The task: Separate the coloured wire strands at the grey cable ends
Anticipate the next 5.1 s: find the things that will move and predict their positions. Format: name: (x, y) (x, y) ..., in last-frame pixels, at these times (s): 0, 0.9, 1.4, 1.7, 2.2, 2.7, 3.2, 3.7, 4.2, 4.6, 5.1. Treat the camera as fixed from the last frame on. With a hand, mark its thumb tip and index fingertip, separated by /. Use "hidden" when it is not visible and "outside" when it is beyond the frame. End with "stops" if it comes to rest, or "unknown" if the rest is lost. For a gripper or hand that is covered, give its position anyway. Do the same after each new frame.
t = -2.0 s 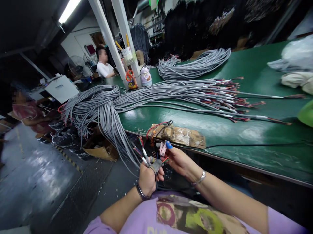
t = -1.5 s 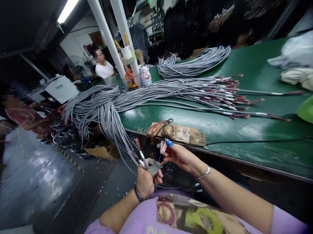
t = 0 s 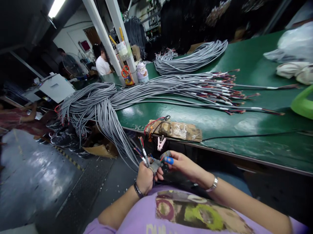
bunch of grey cables with coloured wire ends: (147, 159) (142, 160) (144, 160) (146, 153) (147, 153) (148, 152) (144, 160) (146, 155) (144, 159) (144, 154) (147, 153)
left hand: (160, 160)/(160, 167) (154, 157)/(156, 164) (157, 162)/(157, 167) (159, 157)/(158, 160) (158, 156)/(158, 160) (159, 156)/(159, 160) (157, 162)/(157, 167) (159, 155)/(160, 161) (156, 159)/(158, 164) (157, 159)/(157, 162) (158, 157)/(158, 161)
right hand: (164, 158)/(164, 159) (158, 157)/(161, 160) (166, 141)/(161, 148) (164, 138)/(159, 145) (163, 138)/(159, 144) (163, 137)/(160, 144) (162, 139)/(159, 144) (162, 139)/(159, 145) (164, 137)/(158, 144) (165, 138)/(158, 145) (163, 138)/(158, 143)

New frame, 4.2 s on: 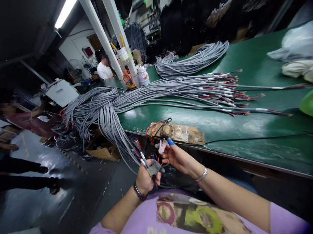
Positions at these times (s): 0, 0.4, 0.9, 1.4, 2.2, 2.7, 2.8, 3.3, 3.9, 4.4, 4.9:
bunch of grey cables with coloured wire ends: (145, 162) (146, 157) (149, 156) (146, 159) (146, 164) (147, 157) (148, 156) (147, 158) (150, 170) (151, 171) (147, 167)
left hand: (158, 162)/(160, 168) (158, 162)/(159, 165) (160, 160)/(160, 164) (157, 163)/(159, 167) (158, 162)/(158, 170) (161, 157)/(162, 164) (162, 157)/(162, 164) (160, 159)/(161, 166) (163, 169)/(161, 180) (165, 172)/(164, 180) (160, 167)/(161, 174)
right hand: (165, 140)/(160, 147) (166, 141)/(160, 148) (165, 141)/(159, 146) (165, 144)/(159, 150) (162, 160)/(166, 163) (164, 140)/(160, 146) (164, 141)/(161, 147) (166, 142)/(161, 151) (164, 166)/(169, 169) (162, 160)/(168, 166) (164, 150)/(168, 155)

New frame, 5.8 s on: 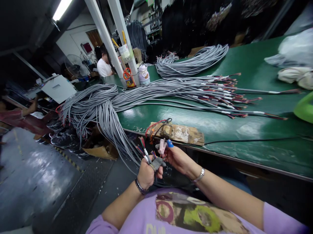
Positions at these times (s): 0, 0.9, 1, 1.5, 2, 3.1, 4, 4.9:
bunch of grey cables with coloured wire ends: (148, 158) (146, 167) (145, 165) (147, 167) (145, 167) (146, 162) (143, 165) (148, 162)
left hand: (161, 157)/(162, 164) (156, 161)/(159, 171) (155, 160)/(157, 169) (157, 162)/(159, 172) (154, 160)/(157, 171) (158, 157)/(159, 165) (153, 159)/(155, 168) (160, 157)/(160, 164)
right hand: (167, 141)/(161, 149) (159, 160)/(165, 165) (159, 160)/(164, 164) (159, 159)/(159, 163) (158, 161)/(162, 164) (168, 140)/(162, 148) (162, 159)/(166, 162) (166, 141)/(160, 147)

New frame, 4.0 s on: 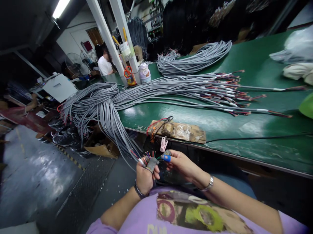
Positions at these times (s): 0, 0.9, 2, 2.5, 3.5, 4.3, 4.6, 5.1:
bunch of grey cables with coloured wire ends: (144, 163) (149, 160) (149, 159) (146, 165) (149, 163) (145, 162) (139, 163) (132, 178)
left hand: (154, 157)/(156, 166) (161, 155)/(161, 162) (161, 154)/(160, 161) (157, 158)/(158, 163) (163, 158)/(164, 156) (157, 159)/(161, 157) (150, 158)/(152, 153) (151, 175)/(154, 165)
right hand: (163, 156)/(167, 160) (167, 139)/(161, 145) (165, 140)/(162, 142) (161, 158)/(164, 159) (167, 137)/(159, 141) (173, 149)/(171, 152) (184, 153)/(180, 153) (176, 184)/(170, 177)

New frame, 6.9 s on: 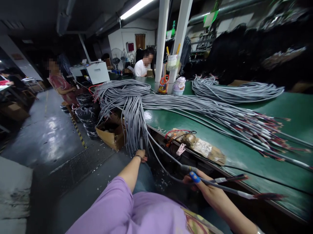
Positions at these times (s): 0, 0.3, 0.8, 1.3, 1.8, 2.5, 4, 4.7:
pair of grey cables with coloured wire ends: (230, 187) (210, 175) (164, 167) (147, 164) (155, 164) (151, 174) (164, 164) (157, 162)
left hand: (149, 149)/(150, 147) (141, 151)/(143, 156) (162, 179)/(167, 166) (158, 178)/(164, 175) (165, 178)/(174, 179) (157, 186)/(163, 180) (174, 166)/(170, 175) (169, 164)/(166, 170)
right hand: (191, 174)/(183, 175) (179, 175)/(175, 180) (153, 177)/(154, 181) (150, 183)/(148, 186) (157, 190)/(156, 192) (152, 202)/(155, 198) (177, 164)/(175, 168) (174, 163)/(173, 170)

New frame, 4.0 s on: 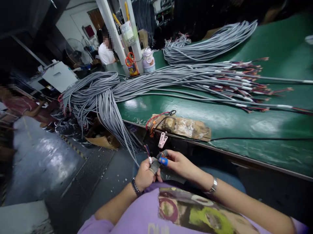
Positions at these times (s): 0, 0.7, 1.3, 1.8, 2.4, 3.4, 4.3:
pair of grey cables with coloured wire ends: (151, 161) (143, 163) (146, 162) (152, 167) (149, 164) (142, 161) (148, 149)
left hand: (161, 161)/(160, 170) (154, 160)/(154, 167) (160, 163)/(156, 168) (168, 173)/(162, 175) (163, 165)/(161, 175) (156, 162)/(152, 170) (160, 154)/(157, 157)
right hand: (161, 160)/(162, 161) (157, 161)/(161, 165) (154, 161)/(158, 161) (154, 163)/(161, 165) (157, 161)/(157, 163) (171, 140)/(166, 149) (168, 133)/(160, 140)

